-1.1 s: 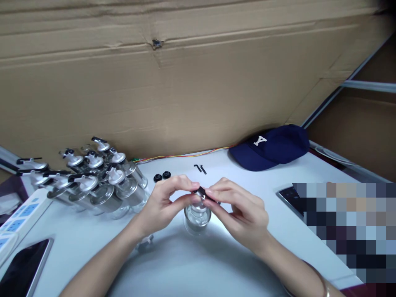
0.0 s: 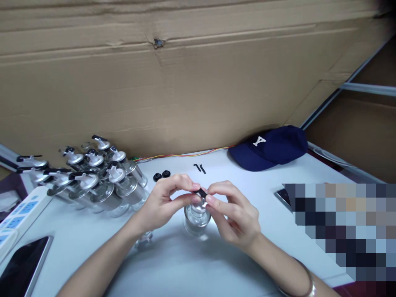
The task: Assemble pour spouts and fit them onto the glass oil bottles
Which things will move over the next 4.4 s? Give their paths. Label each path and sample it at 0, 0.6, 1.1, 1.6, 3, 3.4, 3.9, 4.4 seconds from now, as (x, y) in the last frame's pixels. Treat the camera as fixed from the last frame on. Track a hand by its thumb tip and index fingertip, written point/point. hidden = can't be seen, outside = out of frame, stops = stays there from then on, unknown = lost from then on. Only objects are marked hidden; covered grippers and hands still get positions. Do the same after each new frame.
glass oil bottle with pour spout: (198, 217) (197, 218) (192, 207) (142, 153) (136, 158) stops
silver pour spout body: (152, 222) (152, 222) (152, 222) (152, 222) hidden (186, 212) (201, 210) (201, 218)
left hand: (198, 199)/(195, 199) (197, 198)/(196, 201) (174, 197)/(192, 184) (118, 176)/(106, 132) (167, 226)/(165, 200) (191, 224)/(182, 199) (204, 221)/(207, 206) (212, 233)/(212, 223)
right hand: (211, 205)/(201, 203) (195, 207)/(205, 198) (187, 202)/(186, 193) (125, 146)/(108, 134) (168, 221)/(166, 218) (192, 208)/(186, 208) (205, 202)/(203, 202) (203, 205)/(199, 208)

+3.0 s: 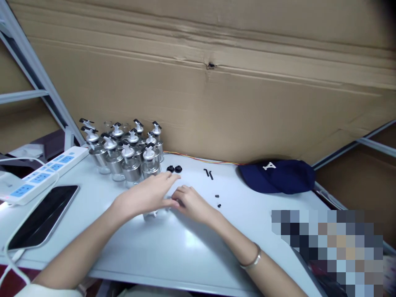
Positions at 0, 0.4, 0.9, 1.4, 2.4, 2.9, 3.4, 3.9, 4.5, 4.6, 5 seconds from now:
silver pour spout body: hidden (191, 204) (205, 204) (204, 211) (205, 208) (205, 210) (205, 212) (205, 213) stops
left hand: (178, 204)/(180, 185) (194, 213)/(191, 191) (206, 214)/(212, 203) (210, 226)/(212, 219) (207, 220)/(211, 217) (207, 223)/(211, 221) (208, 224)/(211, 222) (210, 225)/(211, 223) (209, 227)/(212, 225) stops
right hand: (174, 205)/(173, 203) (197, 201)/(191, 200) (211, 199)/(209, 198) (208, 201)/(204, 202) (223, 196)/(217, 197) (214, 198)/(214, 199) (212, 201)/(212, 203) (212, 201)/(211, 205) (210, 203)/(213, 208) stops

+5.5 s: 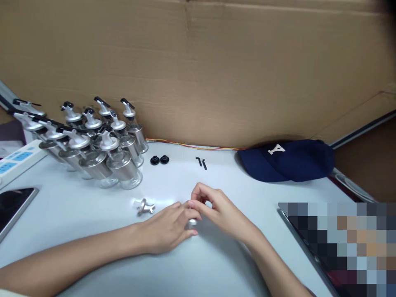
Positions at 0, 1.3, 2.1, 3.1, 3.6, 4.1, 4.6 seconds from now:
silver pour spout body: (192, 216) (202, 187) (191, 193) (185, 193) (187, 188) (186, 195) (185, 197)
black rubber stopper: (165, 159) (182, 190) (181, 192) (180, 196) (184, 193) (185, 200) (184, 203)
left hand: (197, 234)/(197, 223) (182, 195)/(178, 189) (180, 197)/(182, 190) (182, 203)/(177, 198) (181, 201)/(179, 193) (182, 201)/(182, 196) (181, 206)/(179, 202)
right hand: (187, 201)/(195, 207) (204, 183)/(203, 183) (194, 190)/(193, 194) (190, 196)/(183, 190) (189, 199)/(184, 188) (185, 201)/(181, 195) (185, 207)/(178, 200)

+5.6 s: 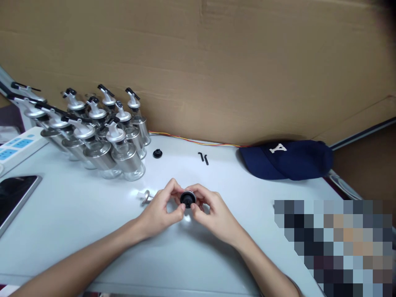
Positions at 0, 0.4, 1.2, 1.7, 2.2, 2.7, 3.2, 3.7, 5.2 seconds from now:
black L-shaped lever: (206, 159) (206, 159) (206, 159) (206, 159) (206, 159) (206, 159) (205, 159) (207, 172) (193, 180)
left hand: (185, 205)/(181, 198) (183, 206)/(181, 199) (185, 201)/(182, 197) (183, 201)/(185, 192) (186, 201)/(192, 192) (188, 204)/(194, 191) (187, 201)/(194, 192) (188, 205)/(194, 194) (185, 202)/(191, 175)
right hand: (191, 208)/(184, 198) (191, 209)/(183, 200) (189, 205)/(184, 198) (190, 203)/(192, 194) (197, 197)/(193, 197) (197, 195)/(192, 198) (206, 178)/(202, 170) (216, 179)/(212, 176) (200, 187)/(198, 189)

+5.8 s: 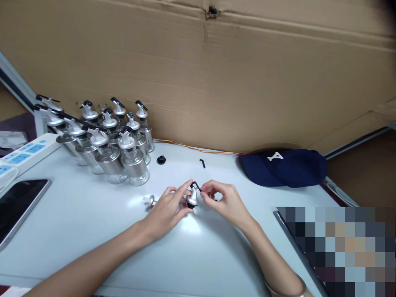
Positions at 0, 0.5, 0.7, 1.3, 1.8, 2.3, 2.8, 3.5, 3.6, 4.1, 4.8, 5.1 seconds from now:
silver pour spout body: (192, 197) (191, 194) (191, 191) (193, 193) (192, 193) (192, 187) (191, 187) (190, 192) (190, 191) (194, 193) (225, 197) (226, 199)
small black spout cap: (192, 186) (191, 184) (189, 179) (191, 182) (190, 182) (186, 179) (185, 182) (189, 184) (189, 182) (188, 183) (215, 187) (216, 191)
black rubber stopper: (191, 205) (190, 203) (190, 200) (190, 203) (191, 202) (194, 194) (192, 195) (190, 201) (190, 200) (207, 202) (236, 206) (238, 206)
left hand: (189, 207)/(194, 182) (189, 205)/(190, 182) (187, 202)/(187, 179) (189, 206)/(189, 182) (191, 206)/(188, 181) (188, 198)/(191, 186) (186, 195)/(190, 187) (184, 206)/(195, 192) (183, 206)/(196, 192) (185, 201)/(198, 196) (159, 181)/(169, 178) (34, 65)/(36, 56)
right hand: (203, 192)/(202, 195) (196, 197)/(194, 185) (191, 205)/(190, 179) (194, 203)/(193, 185) (194, 202)/(195, 191) (201, 191)/(195, 190) (198, 198)/(190, 189) (197, 206)/(195, 203) (196, 206)/(193, 202) (193, 201)/(191, 194) (217, 190)/(226, 208) (219, 191)/(228, 210)

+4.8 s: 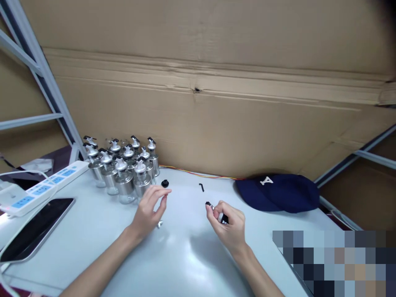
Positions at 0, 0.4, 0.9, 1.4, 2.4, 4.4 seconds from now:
small black spout cap: (207, 204) (208, 207) (211, 201) (214, 197) (210, 201) (205, 202)
black rubber stopper: (225, 219) (226, 219) (226, 212) (229, 208) (225, 214) (218, 212)
open glass bottle with steel sleeve: hidden hidden hidden hidden (62, 138) (106, 191)
open glass bottle with steel sleeve: hidden hidden hidden hidden (15, 135) (88, 181)
left hand: (163, 197)/(171, 194) (96, 121)/(97, 116) (128, 138)/(122, 143) (130, 141)/(124, 140) (47, 112)/(27, 108) (82, 144)/(96, 153)
right hand: (209, 206)/(216, 222) (211, 206)/(218, 224) (213, 201)/(219, 215) (216, 199)/(222, 211) (212, 203)/(218, 215) (207, 204)/(212, 214)

